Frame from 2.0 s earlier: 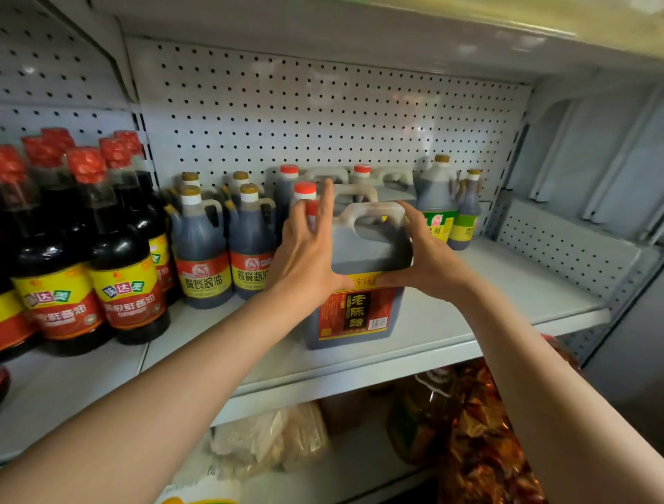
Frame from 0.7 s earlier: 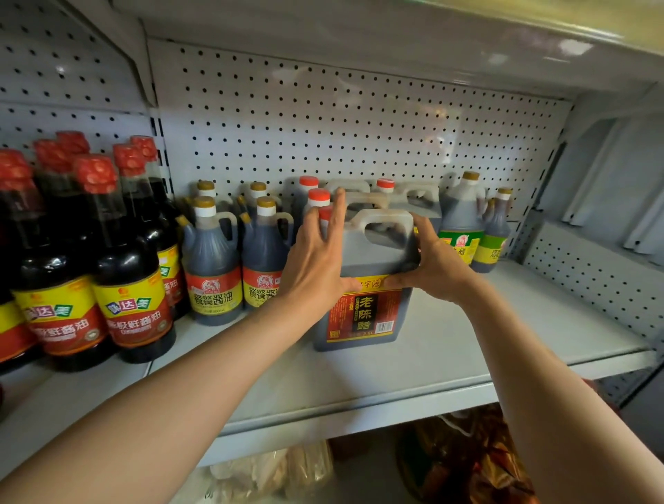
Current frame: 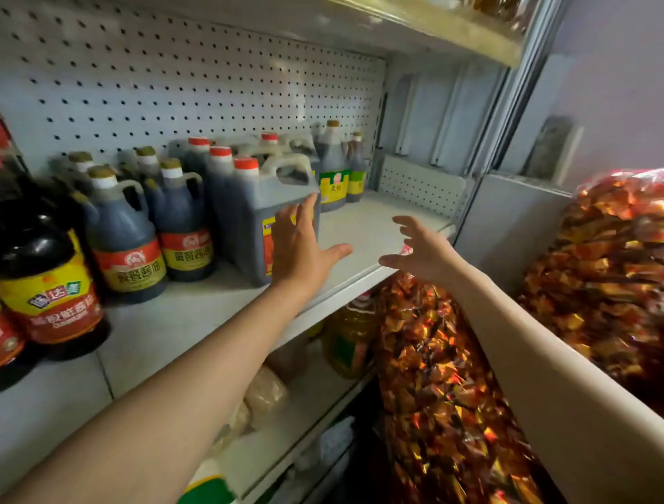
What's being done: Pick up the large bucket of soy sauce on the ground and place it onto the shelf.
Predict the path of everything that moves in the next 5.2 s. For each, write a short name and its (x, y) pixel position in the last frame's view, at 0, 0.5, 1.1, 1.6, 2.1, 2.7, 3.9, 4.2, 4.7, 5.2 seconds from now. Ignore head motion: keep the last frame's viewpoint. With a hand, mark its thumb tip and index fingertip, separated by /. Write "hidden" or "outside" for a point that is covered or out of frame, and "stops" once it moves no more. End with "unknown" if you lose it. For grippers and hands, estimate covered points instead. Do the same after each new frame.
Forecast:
large dark jug with red cap and red-yellow label: hidden outside outside outside outside outside outside outside (433, 359) (393, 258)
left hand: (350, 246)/(312, 196) (407, 457)/(387, 399) outside outside outside outside outside (408, 480)/(378, 483) (432, 286)/(397, 304) (398, 185)/(375, 200)
right hand: (379, 263)/(393, 221) (470, 496)/(480, 435) outside outside outside outside outside (445, 476)/(453, 497) (468, 277)/(463, 289) (416, 182)/(418, 208)

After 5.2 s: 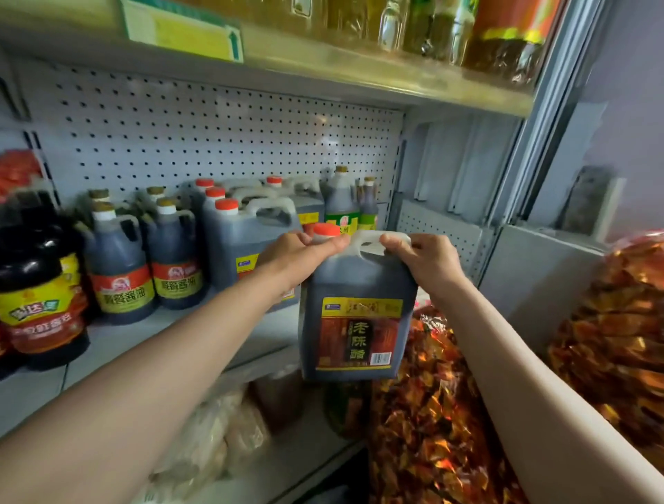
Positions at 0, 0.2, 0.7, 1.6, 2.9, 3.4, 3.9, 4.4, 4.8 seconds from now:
large dark jug with red cap and red-yellow label: (356, 310) (356, 274) (353, 265) (350, 265) (331, 246) (329, 229) stops
left hand: (352, 234)/(338, 248) (352, 210)/(326, 222) (350, 217)/(332, 218) (344, 265)/(332, 205) (322, 239)/(305, 173) (355, 297)/(321, 235) (383, 401)/(358, 338) outside outside
right hand: (380, 233)/(391, 258) (379, 208)/(385, 226) (370, 214)/(372, 217) (366, 260)/(378, 204) (347, 238)/(362, 196) (391, 290)/(407, 246) (426, 407)/(451, 358) outside outside

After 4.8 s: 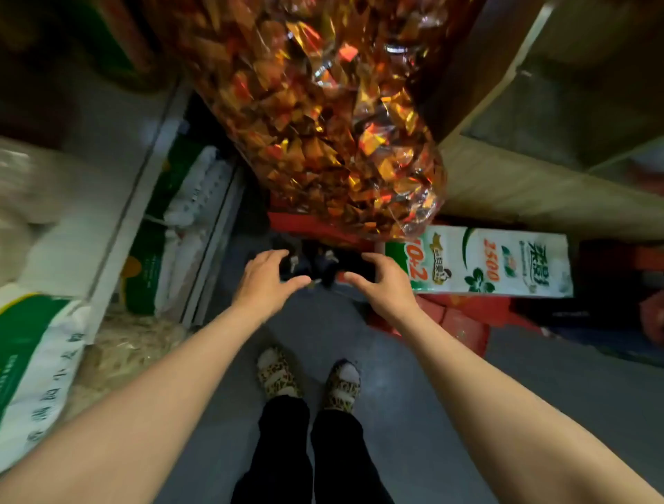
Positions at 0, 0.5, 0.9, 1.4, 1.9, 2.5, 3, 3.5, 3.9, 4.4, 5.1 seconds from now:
large dark jug with red cap and red-yellow label: (353, 283) (353, 283) (356, 286) (355, 287) (342, 342) (332, 318) outside hidden hidden hidden hidden
left hand: (308, 277)/(284, 251) (339, 296)/(329, 286) (352, 285)/(342, 265) (351, 285)/(343, 265) (337, 337)/(328, 327) (314, 306)/(298, 284) unknown
right hand: (343, 276)/(361, 258) (356, 307)/(365, 307) (361, 293)/(369, 287) (360, 289)/(369, 286) (351, 337)/(357, 332) (340, 297)/(356, 273) unknown

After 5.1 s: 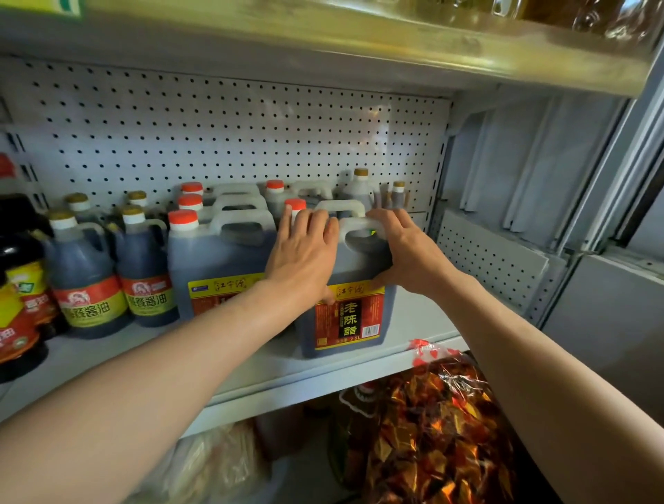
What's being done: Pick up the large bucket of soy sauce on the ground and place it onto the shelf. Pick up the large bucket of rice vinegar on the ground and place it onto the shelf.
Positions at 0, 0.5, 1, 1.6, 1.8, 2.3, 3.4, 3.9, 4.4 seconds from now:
large dark jug with red cap and red-yellow label: (348, 291) (332, 272) (328, 267) (332, 263) stops
left hand: (334, 299)/(331, 214) (317, 280)/(315, 204) (312, 268)/(311, 195) (330, 352)/(322, 282) (304, 400)/(313, 335) outside outside outside outside
right hand: (372, 289)/(371, 213) (355, 272)/(353, 203) (348, 266)/(351, 197) (393, 343)/(434, 285) (382, 423)/(428, 369) outside outside outside outside

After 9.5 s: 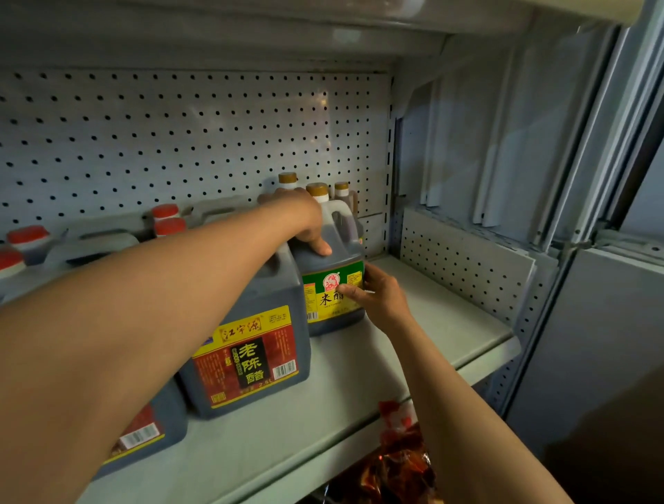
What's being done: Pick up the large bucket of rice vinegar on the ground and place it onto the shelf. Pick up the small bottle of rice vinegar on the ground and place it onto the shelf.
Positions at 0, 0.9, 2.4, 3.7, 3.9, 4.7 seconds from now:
left hand: (338, 253)/(292, 215) (331, 229)/(292, 185) outside outside outside outside
right hand: (337, 288)/(345, 274) (357, 284)/(386, 266) outside outside outside outside

